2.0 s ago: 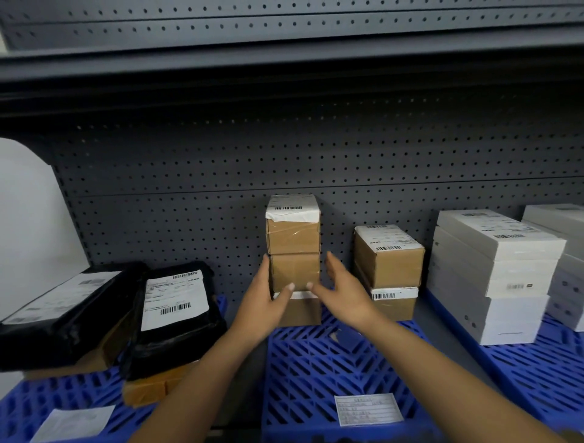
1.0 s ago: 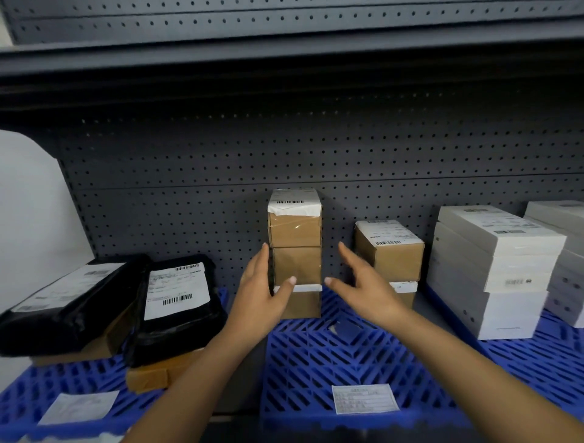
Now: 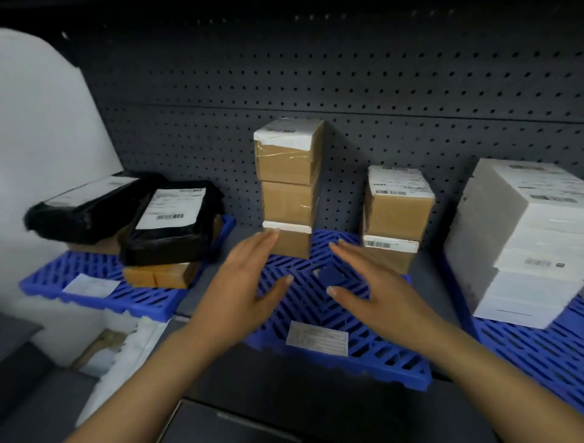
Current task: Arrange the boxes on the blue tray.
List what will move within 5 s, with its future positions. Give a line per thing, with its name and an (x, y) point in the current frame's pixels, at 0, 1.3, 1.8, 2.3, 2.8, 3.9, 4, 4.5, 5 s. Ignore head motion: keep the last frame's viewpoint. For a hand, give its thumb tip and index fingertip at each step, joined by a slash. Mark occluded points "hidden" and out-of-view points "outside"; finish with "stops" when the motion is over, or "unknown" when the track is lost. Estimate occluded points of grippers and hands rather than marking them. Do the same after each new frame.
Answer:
black parcel with wide white label: (171, 222) (171, 222) (167, 222) (169, 222) (112, 171) (80, 179) (73, 181) (88, 148) (126, 171)
black parcel with long white label: (94, 206) (94, 206) (94, 206) (94, 206) (94, 206) (88, 226) (80, 227) (90, 208) (119, 225)
flat brown cardboard box: (99, 244) (99, 244) (99, 244) (99, 244) (99, 244) (124, 254) (122, 255) (160, 239) (175, 256)
left hand: (298, 276)/(278, 227) (140, 259)/(155, 228) (137, 275)/(125, 230) (138, 270)/(135, 226) (73, 205)/(63, 170) (36, 209)/(55, 198) (31, 212)/(49, 199) (44, 194)/(59, 180) (90, 207)/(99, 184)
right hand: (326, 288)/(326, 237) (150, 267)/(167, 225) (152, 270)/(160, 226) (153, 269)/(162, 228) (90, 215)/(101, 178) (58, 176)/(93, 179) (49, 178)/(90, 179) (67, 156)/(108, 147) (120, 181)/(160, 153)

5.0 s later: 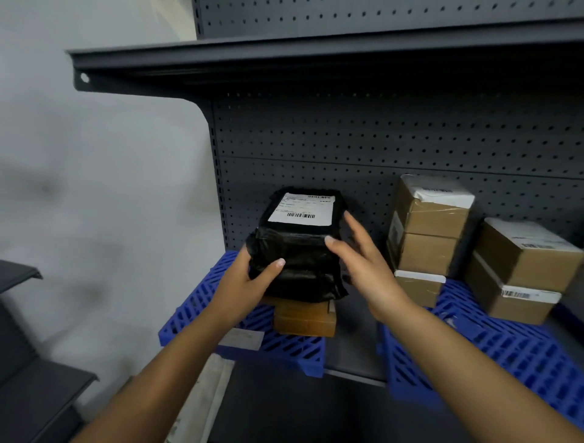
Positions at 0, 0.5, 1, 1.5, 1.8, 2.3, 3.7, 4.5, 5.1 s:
black parcel with wide white label: (301, 224) (301, 234) (299, 229) (210, 208) (210, 244) (214, 246) (222, 240) stops
black parcel with long white label: (299, 276) (300, 299) (290, 295) (191, 264) (195, 293) (198, 294) (207, 284) stops
flat brown cardboard box: (297, 302) (308, 294) (318, 286) (327, 279) (327, 279) (327, 279) (308, 281) (305, 270) (304, 265)
flat orange taped box: (306, 318) (306, 318) (306, 318) (306, 318) (306, 318) (306, 318) (288, 323) (298, 308) (297, 300)
left hand: (282, 260)/(274, 236) (297, 281)/(266, 221) (282, 282)/(265, 226) (193, 255)/(167, 202) (192, 282)/(179, 236) (197, 281)/(185, 240) (279, 312)/(286, 255) (294, 300)/(303, 255) (297, 290)/(303, 250)
right hand: (326, 236)/(341, 209) (303, 285)/(320, 223) (303, 287)/(314, 233) (213, 256)/(214, 205) (211, 284)/(215, 239) (209, 279)/(218, 242) (283, 315)/(304, 274) (312, 301)/(311, 267) (306, 293)/(307, 263)

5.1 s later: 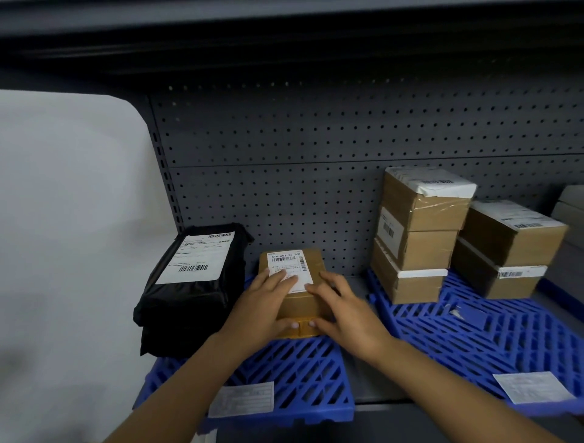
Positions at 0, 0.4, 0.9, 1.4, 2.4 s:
flat brown cardboard box: (294, 281) (297, 285) (296, 285) (297, 283) (306, 288)
flat orange taped box: (299, 328) (299, 333) (303, 329) (303, 329) (312, 331)
left hand: (299, 318)/(296, 268) (295, 319)/(288, 271) (293, 320)/(281, 274) (294, 319)/(283, 272) (299, 317)/(275, 265)
right hand: (311, 319)/(305, 283) (318, 320)/(308, 287) (319, 321)/(308, 288) (322, 319)/(310, 286) (330, 318)/(330, 272)

